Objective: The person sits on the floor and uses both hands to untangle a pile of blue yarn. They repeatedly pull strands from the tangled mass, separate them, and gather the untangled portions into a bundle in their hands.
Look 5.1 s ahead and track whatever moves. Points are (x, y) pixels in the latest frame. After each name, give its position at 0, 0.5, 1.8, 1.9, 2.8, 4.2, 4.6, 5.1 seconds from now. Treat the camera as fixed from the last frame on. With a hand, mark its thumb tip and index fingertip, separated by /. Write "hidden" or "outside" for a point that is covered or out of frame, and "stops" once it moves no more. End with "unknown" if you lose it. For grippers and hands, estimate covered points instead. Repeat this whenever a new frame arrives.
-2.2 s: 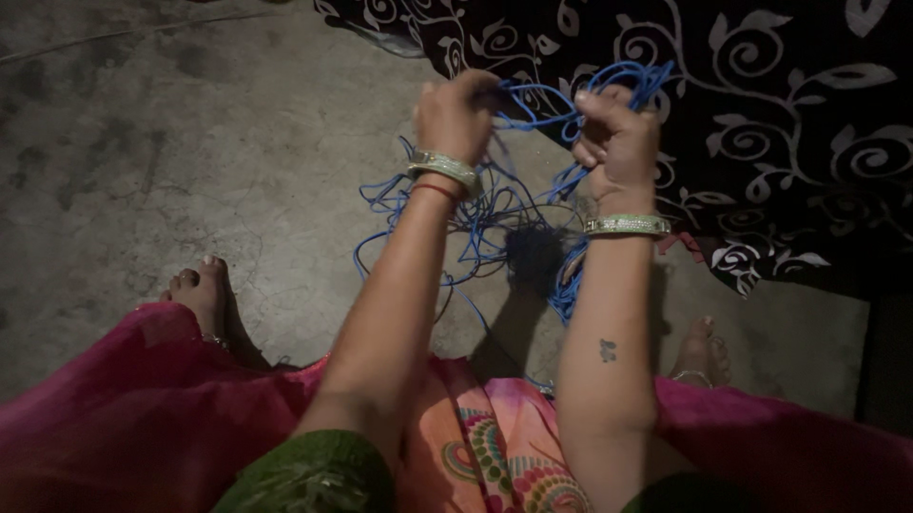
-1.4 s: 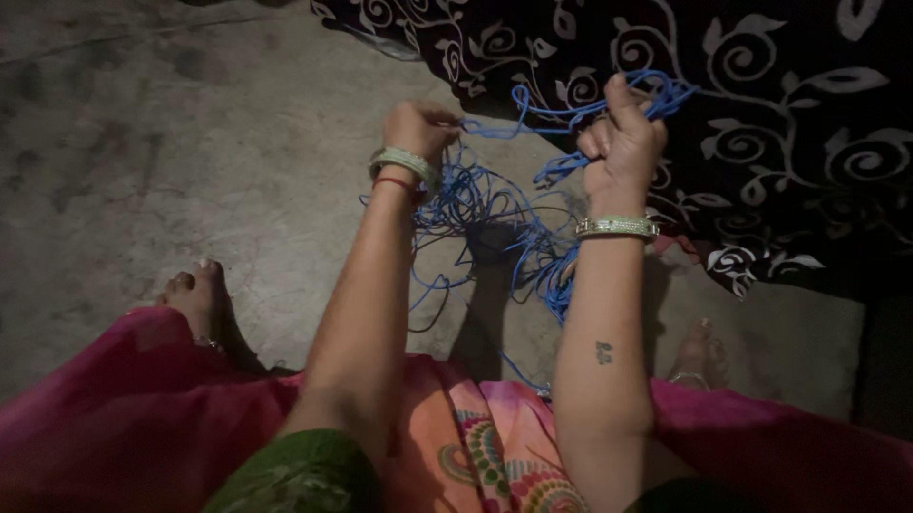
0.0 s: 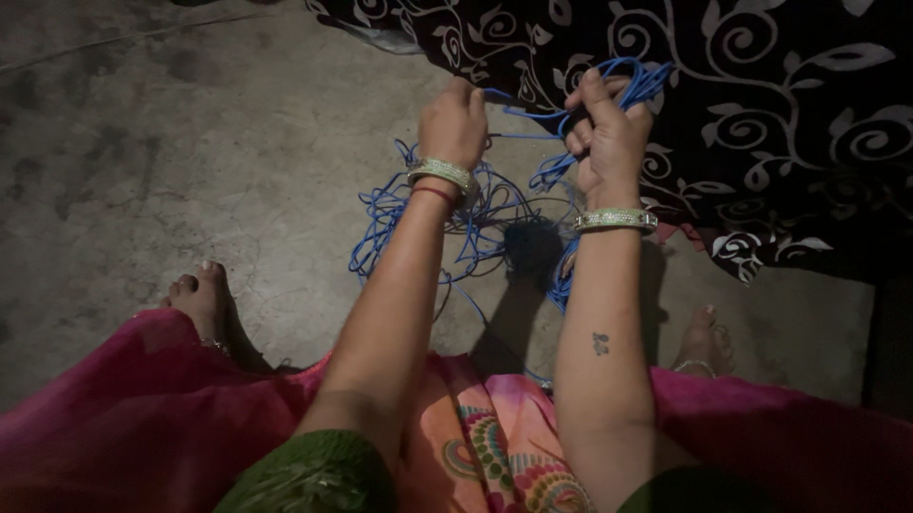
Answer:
blue yarn bundle: (599, 120) (606, 120) (630, 131) (630, 131) (610, 131) (519, 117) (513, 116) (505, 139)
left hand: (478, 89)/(473, 91) (477, 115)/(470, 114) (452, 115)/(453, 135) (438, 111)/(438, 130) (413, 141)/(395, 147) (500, 71)/(498, 74) (505, 44)/(522, 95) (494, 48)/(496, 115)
right hand: (594, 69)/(599, 97) (647, 69)/(629, 85) (718, 81)/(692, 92) (721, 82)/(693, 96) (668, 71)/(650, 92) (481, 131)/(487, 114) (489, 137)/(487, 137) (485, 159)/(478, 133)

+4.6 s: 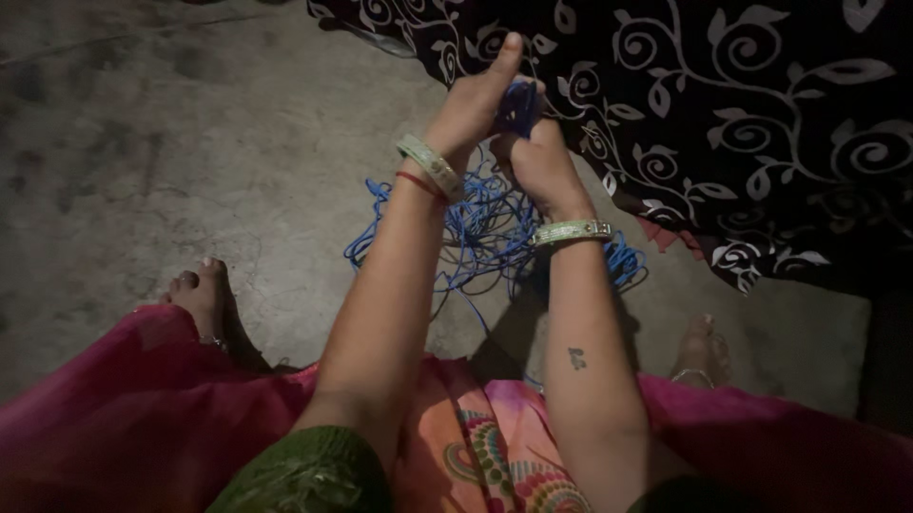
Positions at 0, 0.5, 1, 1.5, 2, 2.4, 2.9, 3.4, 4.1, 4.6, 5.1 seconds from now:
blue yarn bundle: (519, 121) (511, 144) (508, 137) (573, 136) (574, 141) (567, 154) (568, 153) (556, 158) (555, 150) (556, 163) (555, 164)
left hand: (513, 50)/(529, 100) (503, 53)/(503, 119) (505, 32)/(507, 102) (572, 156)/(574, 116) (564, 179)/(557, 178) (567, 191)/(554, 199) (568, 169)/(556, 140) (560, 163)/(545, 164) (552, 166)/(535, 164) (556, 173)/(551, 163) (556, 171)/(546, 159)
right hand: (496, 141)/(493, 141) (490, 163)/(484, 137) (488, 129)/(479, 116) (556, 115)/(550, 123) (596, 78)/(582, 66) (636, 65)/(619, 112) (688, 82)/(636, 125) (672, 81)/(623, 126) (603, 62)/(582, 104) (660, 97)/(618, 138) (659, 107)/(620, 143)

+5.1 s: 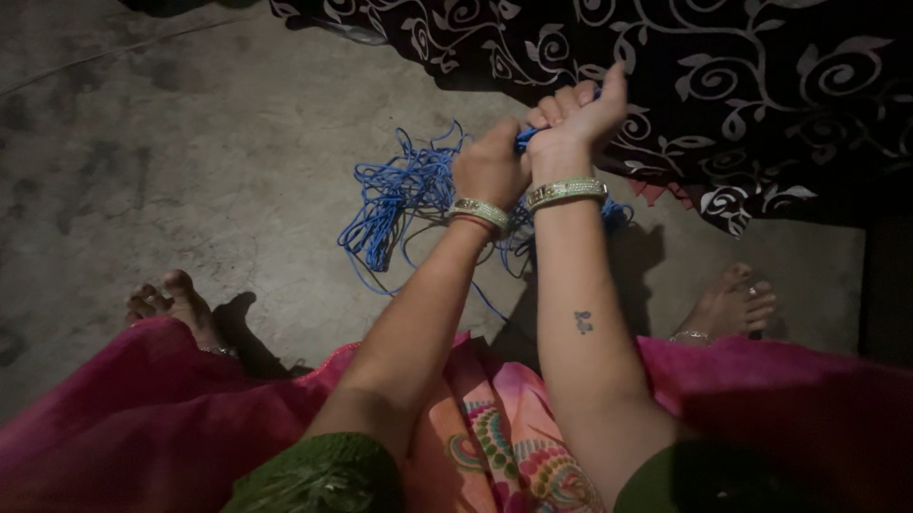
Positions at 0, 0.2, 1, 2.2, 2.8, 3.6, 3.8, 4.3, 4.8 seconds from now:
blue yarn bundle: (528, 137) (523, 140) (538, 123) (516, 136) (543, 126) (514, 113) (511, 111) (512, 105) (490, 113)
left hand: (531, 144)/(519, 133) (528, 144)/(519, 135) (512, 149)/(509, 138) (492, 169)/(491, 125) (482, 142)/(479, 121) (484, 73)/(489, 67) (492, 73)/(497, 66) (500, 76)/(508, 62) (505, 71)/(485, 80)
right hand: (628, 62)/(591, 106) (623, 62)/(586, 108) (596, 55)/(579, 71) (517, 71)/(506, 139) (570, 45)/(514, 115) (475, 121)/(472, 121) (477, 116)/(483, 121) (486, 114)/(484, 124) (476, 117)/(484, 110)

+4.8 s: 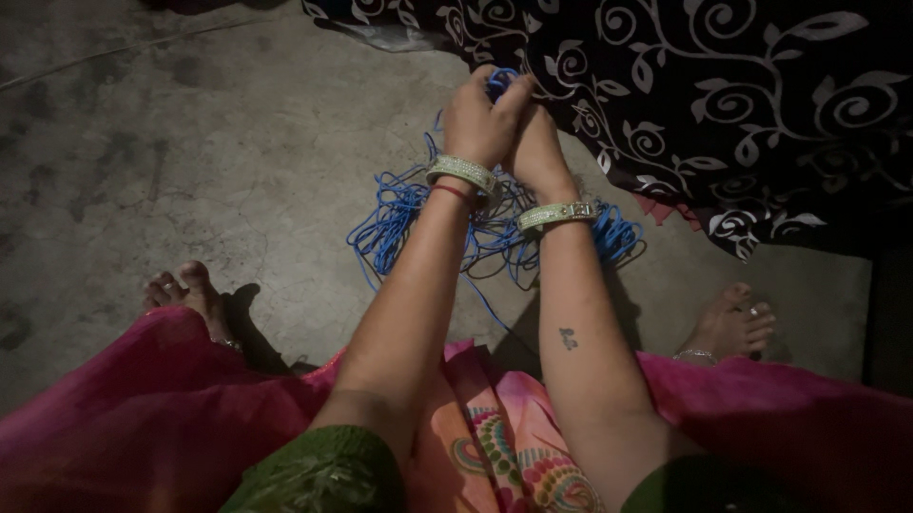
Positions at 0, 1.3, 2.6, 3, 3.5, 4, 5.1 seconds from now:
blue yarn bundle: (511, 121) (502, 137) (577, 126) (595, 120) (617, 121) (618, 122) (626, 122)
left hand: (529, 81)/(508, 88) (503, 30)/(495, 48) (519, 118)/(537, 71) (524, 131)/(500, 69) (475, 91)/(470, 89) (482, 113)/(473, 120) (476, 107)/(472, 103)
right hand: (495, 125)/(503, 118) (474, 141)/(485, 141) (574, 77)/(565, 62) (597, 68)/(591, 50) (628, 67)/(619, 50) (636, 66)/(629, 49) (649, 66)/(644, 46)

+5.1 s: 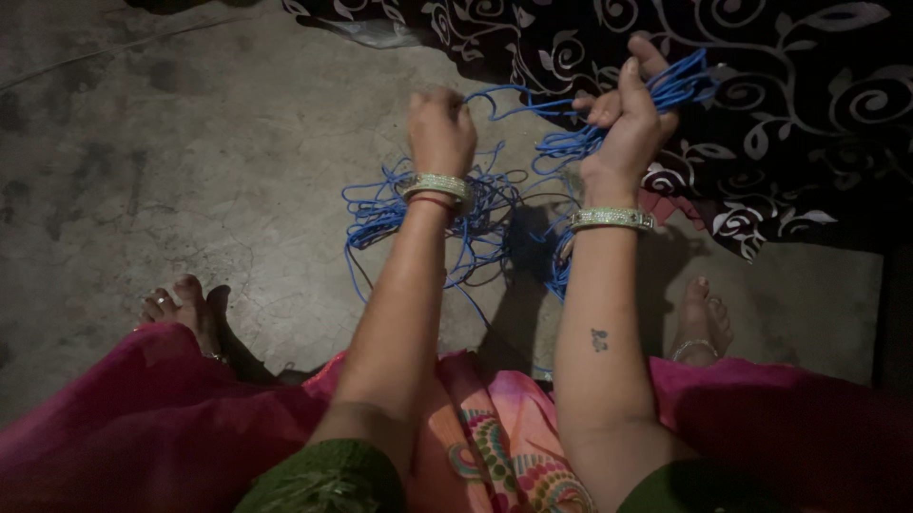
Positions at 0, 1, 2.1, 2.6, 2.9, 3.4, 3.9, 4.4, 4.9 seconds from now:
blue yarn bundle: (613, 120) (588, 120) (563, 125) (548, 134) (543, 155) (540, 157) (545, 151) (558, 139) (518, 149)
left hand: (463, 107)/(459, 102) (428, 145)/(431, 140) (539, 146)/(539, 120) (548, 160)/(527, 140) (546, 161)/(534, 157) (553, 169)/(537, 162) (550, 158)/(533, 154) (544, 163)/(530, 154) (499, 162)/(500, 154)
right hand: (635, 63)/(629, 42) (600, 58)/(585, 40) (567, 58)/(557, 39) (570, 56)/(556, 90) (633, 67)/(592, 123) (617, 81)/(584, 132) (652, 77)/(602, 123) (628, 61)/(613, 85) (519, 133)/(513, 71)

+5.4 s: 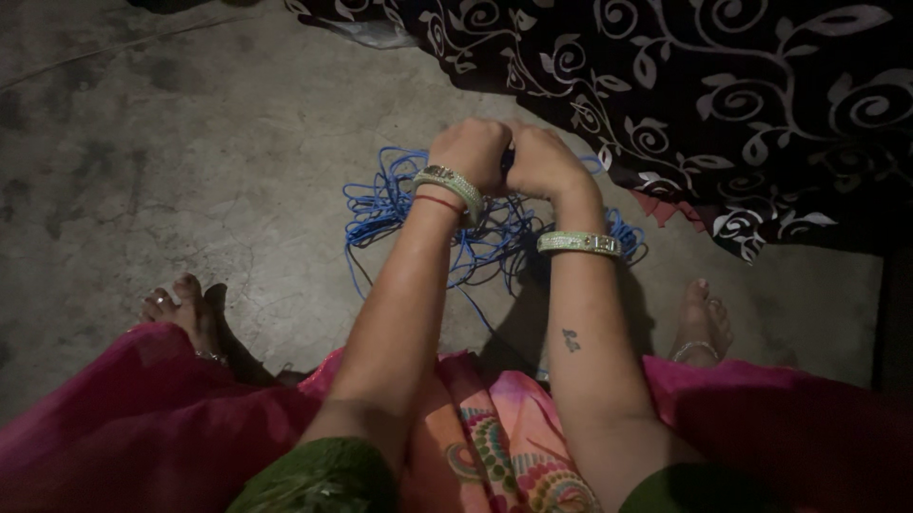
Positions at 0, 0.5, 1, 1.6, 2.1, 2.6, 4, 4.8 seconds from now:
blue yarn bundle: (509, 157) (531, 141) (560, 133) (529, 123) (529, 119) (508, 129) (484, 164) (549, 124)
left hand: (499, 181)/(497, 151) (492, 166)/(499, 130) (504, 114)/(499, 107) (502, 81)/(503, 80) (520, 65)/(531, 87) (546, 91)/(524, 106) (443, 45)/(450, 74) (510, 130)/(525, 83)
right hand: (503, 180)/(494, 129) (507, 162)/(520, 164) (521, 131)/(527, 136) (493, 127)/(510, 130) (498, 112)/(500, 116) (486, 145)/(487, 120) (446, 147)/(448, 143) (536, 67)/(525, 102)

